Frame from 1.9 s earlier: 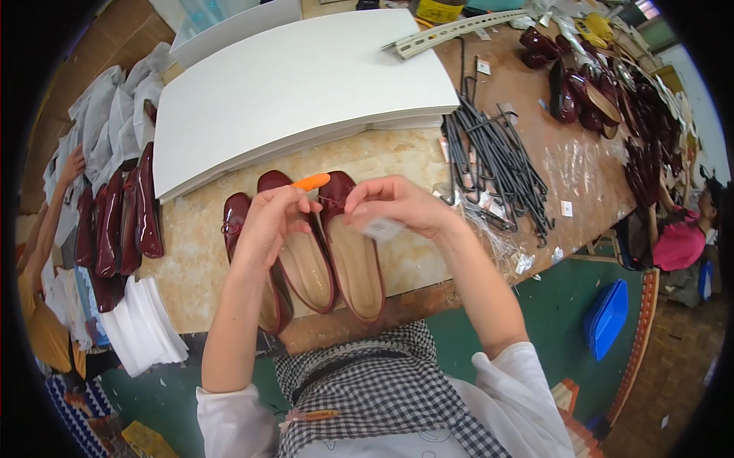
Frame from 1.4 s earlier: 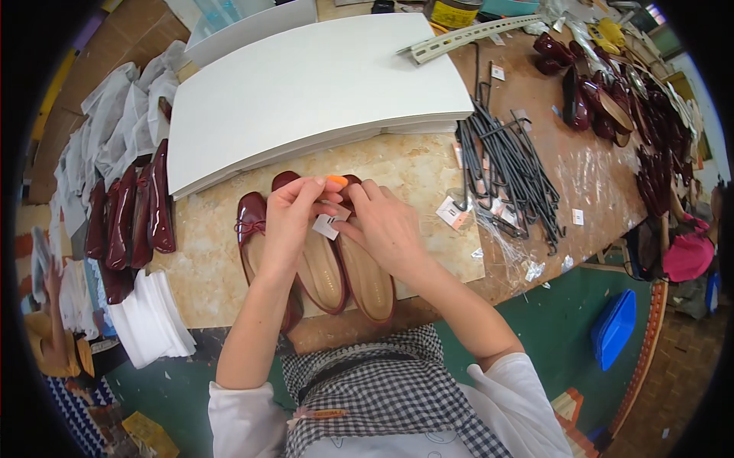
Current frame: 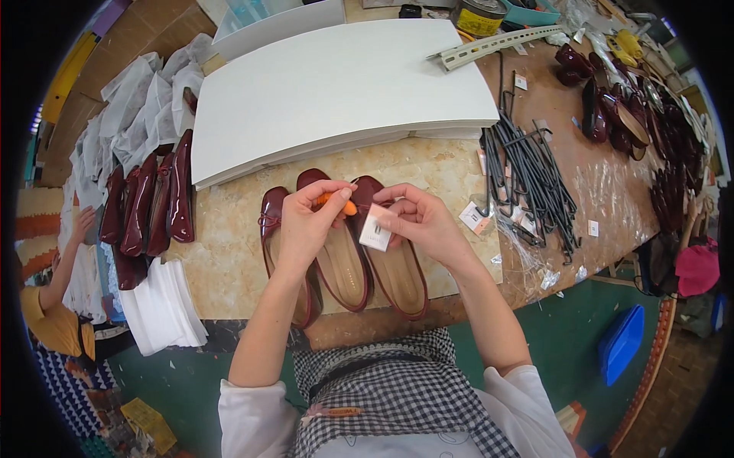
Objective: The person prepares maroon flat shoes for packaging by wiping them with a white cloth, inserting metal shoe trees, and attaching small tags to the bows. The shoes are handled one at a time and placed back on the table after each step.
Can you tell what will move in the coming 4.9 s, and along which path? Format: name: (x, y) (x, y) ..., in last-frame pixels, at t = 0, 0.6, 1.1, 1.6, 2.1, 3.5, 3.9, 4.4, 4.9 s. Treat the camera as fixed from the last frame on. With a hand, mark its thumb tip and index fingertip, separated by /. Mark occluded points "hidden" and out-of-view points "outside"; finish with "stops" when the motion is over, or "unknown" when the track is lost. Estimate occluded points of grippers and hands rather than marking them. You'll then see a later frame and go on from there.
small white and orange tag: (474, 218) (474, 218) (474, 218) (474, 218) (474, 218) (474, 218) (474, 218) (477, 221) (445, 226)
left hand: (345, 190)/(351, 187) (361, 195)/(360, 197) (365, 192)/(366, 191) (367, 192)/(364, 189) (366, 189)/(364, 188) (366, 187)/(366, 187) (364, 178)/(369, 184) (457, 218)/(465, 205) (441, 220)/(447, 196)
right hand: (382, 219)/(373, 209) (386, 195)/(382, 190) (386, 187)/(382, 183) (386, 189)/(384, 185) (384, 187)/(381, 184) (386, 184)/(378, 178) (377, 183)/(372, 172) (512, 236)/(516, 234) (570, 204)/(562, 196)

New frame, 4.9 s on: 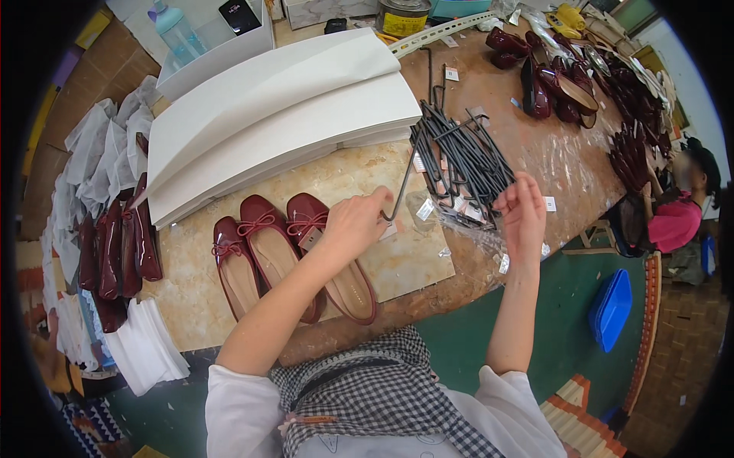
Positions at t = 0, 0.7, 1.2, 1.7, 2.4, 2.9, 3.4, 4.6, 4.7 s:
maroon flat shoe with bow: (273, 252) (273, 252) (273, 252) (273, 252) (273, 252) (273, 252) (273, 252) (283, 277) (283, 277)
small white and orange tag: (389, 229) (365, 244) (343, 257) (312, 280) (304, 298) (300, 310) (286, 292) hidden hidden
left hand: (384, 224)/(387, 200) (467, 256)/(466, 254) (336, 256)/(340, 246) (308, 284)/(310, 270) (307, 299)/(304, 275) (303, 303)/(303, 290) (290, 305)/(282, 299) (269, 300)/(266, 288) (269, 300)/(266, 288)
right hand: (512, 185)/(503, 178) (557, 208)/(549, 198) (359, 261)/(361, 254) (338, 278)/(341, 273) (332, 297)/(333, 294) (323, 304)/(322, 298) (312, 291)/(297, 275) (287, 269)/(282, 265) (287, 268)/(281, 264)

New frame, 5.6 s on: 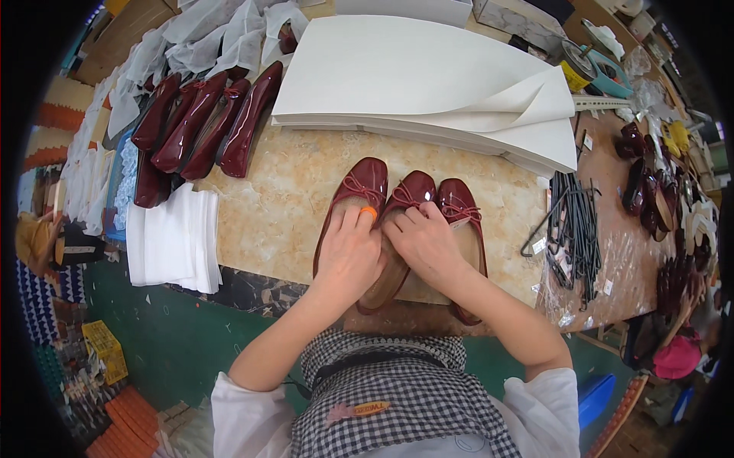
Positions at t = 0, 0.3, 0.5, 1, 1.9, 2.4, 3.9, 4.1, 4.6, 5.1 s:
small white and orange tag: hidden hidden (409, 264) (398, 249) (391, 262) (413, 241) stops
small white and orange tag: hidden hidden hidden hidden hidden (578, 209) (537, 204) (525, 217) hidden hidden
left hand: (375, 250)/(372, 242) (367, 242)/(362, 243) (378, 234)/(382, 240) (381, 238)/(382, 229) (374, 237)/(375, 232) (396, 282)/(441, 244) (539, 191)/(531, 186) (527, 203)/(520, 200) (476, 251)/(481, 239) (437, 280)/(438, 272)
right hand: (399, 238)/(397, 232) (394, 262)/(392, 248) (403, 257)/(399, 253) (399, 237)/(398, 234) (388, 241)/(390, 234) (424, 299)/(385, 278) (583, 267)/(579, 259) (561, 268)/(557, 258) (486, 256)/(488, 251) (456, 281)/(459, 243)

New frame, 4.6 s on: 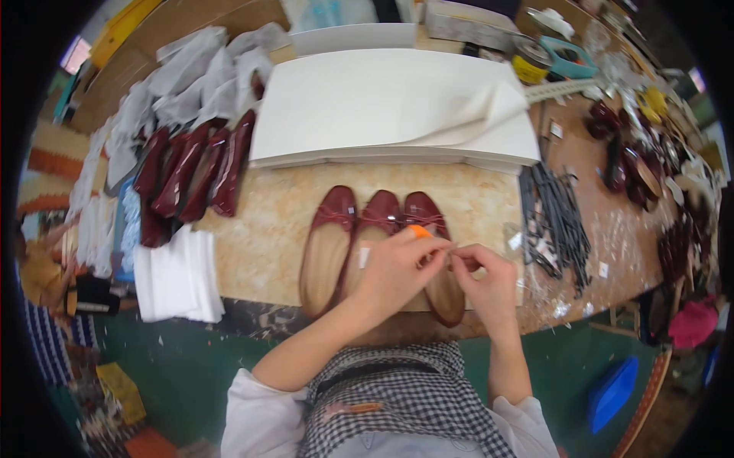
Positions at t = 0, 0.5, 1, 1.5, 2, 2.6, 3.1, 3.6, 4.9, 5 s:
maroon flat shoe with bow: (373, 243) (373, 243) (373, 243) (373, 243) (373, 243) (373, 243) (373, 243) (373, 243) (387, 251) (381, 252)
white tissue paper sheet: hidden hidden (386, 103) (378, 101) (387, 98) (422, 282) (428, 231) (435, 222) stops
white tissue paper sheet: hidden hidden hidden hidden hidden (402, 103) (402, 103) (402, 103) (381, 234) (378, 237)
left hand: (442, 255)/(445, 243) (407, 287)/(405, 279) (311, 265)/(298, 242) (374, 101)/(354, 65) (375, 108)/(362, 86) (415, 258)/(410, 228) (458, 329)/(444, 322) (425, 195)/(419, 180) (428, 320)/(408, 289) (426, 320)/(405, 291)
right hand: (455, 259)/(457, 253) (421, 284)/(419, 249) (494, 233)/(501, 220) (447, 244)/(451, 215) (452, 195)/(454, 179) (447, 299)/(462, 240) (432, 252)/(434, 233) (446, 246)/(453, 215) (392, 241)/(387, 224) (385, 244)/(379, 219)

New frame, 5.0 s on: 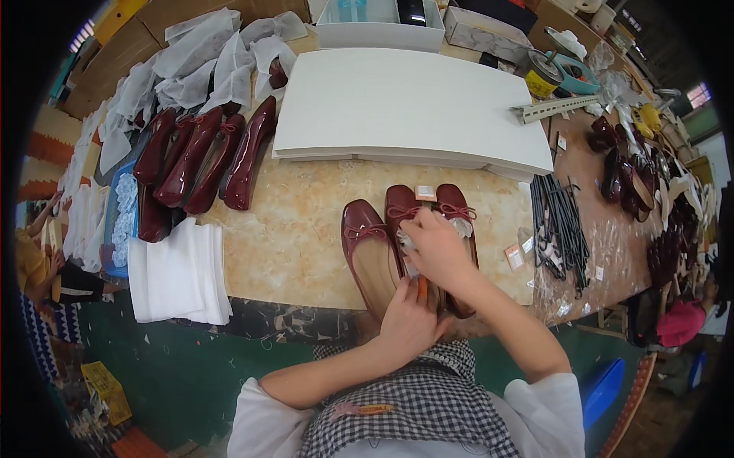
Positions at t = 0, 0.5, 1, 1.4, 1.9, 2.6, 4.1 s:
maroon flat shoe with bow: (370, 259) (370, 259) (370, 259) (370, 259) (367, 259) (356, 257) (374, 244)
white tissue paper sheet: (406, 237) (390, 202) stops
white tissue paper sheet: (411, 105) (409, 101) (461, 246) (398, 272) (393, 242) (355, 243) (373, 211)
left hand: (447, 319)/(426, 291) (414, 109)/(399, 74) (463, 328)/(465, 310) (374, 258)/(363, 216) (398, 295)/(390, 288) (404, 315)/(394, 313) (341, 268)/(359, 235)
right hand: (408, 244)/(404, 219) (448, 251)/(450, 219) (449, 269)/(440, 232) (400, 294)/(395, 242) (401, 246)/(392, 227) (362, 228)/(363, 206) (419, 278)/(419, 247)

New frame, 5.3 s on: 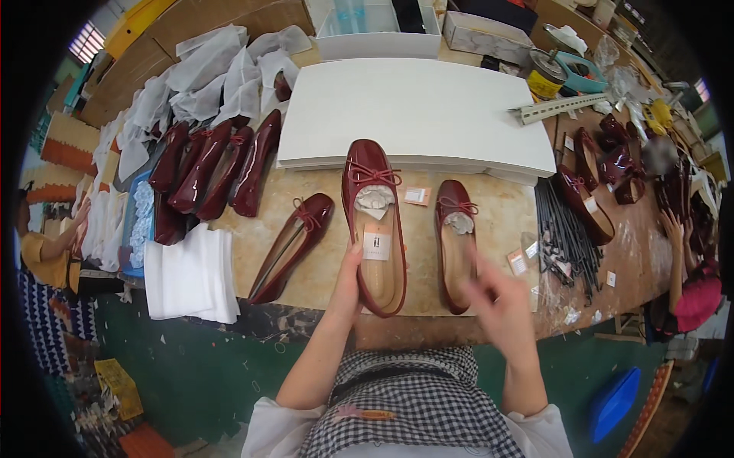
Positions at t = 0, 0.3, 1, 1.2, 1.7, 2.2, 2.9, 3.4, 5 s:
maroon flat shoe with bow: (456, 244) (456, 244) (456, 244) (456, 244) (457, 246) (384, 230) (388, 247) (340, 255) (258, 154)
maroon flat shoe with bow: (374, 227) (376, 229) (364, 239) (377, 239) (332, 250) (332, 250) (332, 250) (324, 210) (233, 153)
maroon flat shoe with bow: (291, 247) (291, 247) (291, 247) (291, 247) (291, 247) (291, 247) (291, 247) (286, 204) (191, 162)
dark shoe tree rod: hidden (406, 239) (389, 239) (378, 243) (326, 251) (326, 251) (326, 251) hidden hidden
dark shoe tree rod: hidden hidden hidden hidden (558, 217) (410, 248) (393, 252) hidden hidden
maroon flat shoe with tag: (583, 206) (583, 206) (583, 206) (583, 206) (583, 206) (583, 206) (583, 206) (583, 206) (363, 256)
left hand: (348, 239)/(384, 234) (357, 252)/(372, 226) (339, 269)/(364, 248) (356, 271)/(380, 252) (445, 254)/(433, 225) (379, 251)/(386, 232) (390, 278)/(386, 253) (296, 251)/(298, 230) (351, 264)/(324, 227)
right hand: (473, 280)/(481, 239) (427, 287)/(420, 259) (402, 256)/(405, 230) (399, 278)/(399, 255) (565, 223)/(572, 227) (440, 291)/(430, 271) (404, 284)/(398, 263) (526, 256)/(522, 239) (427, 288)/(442, 286)

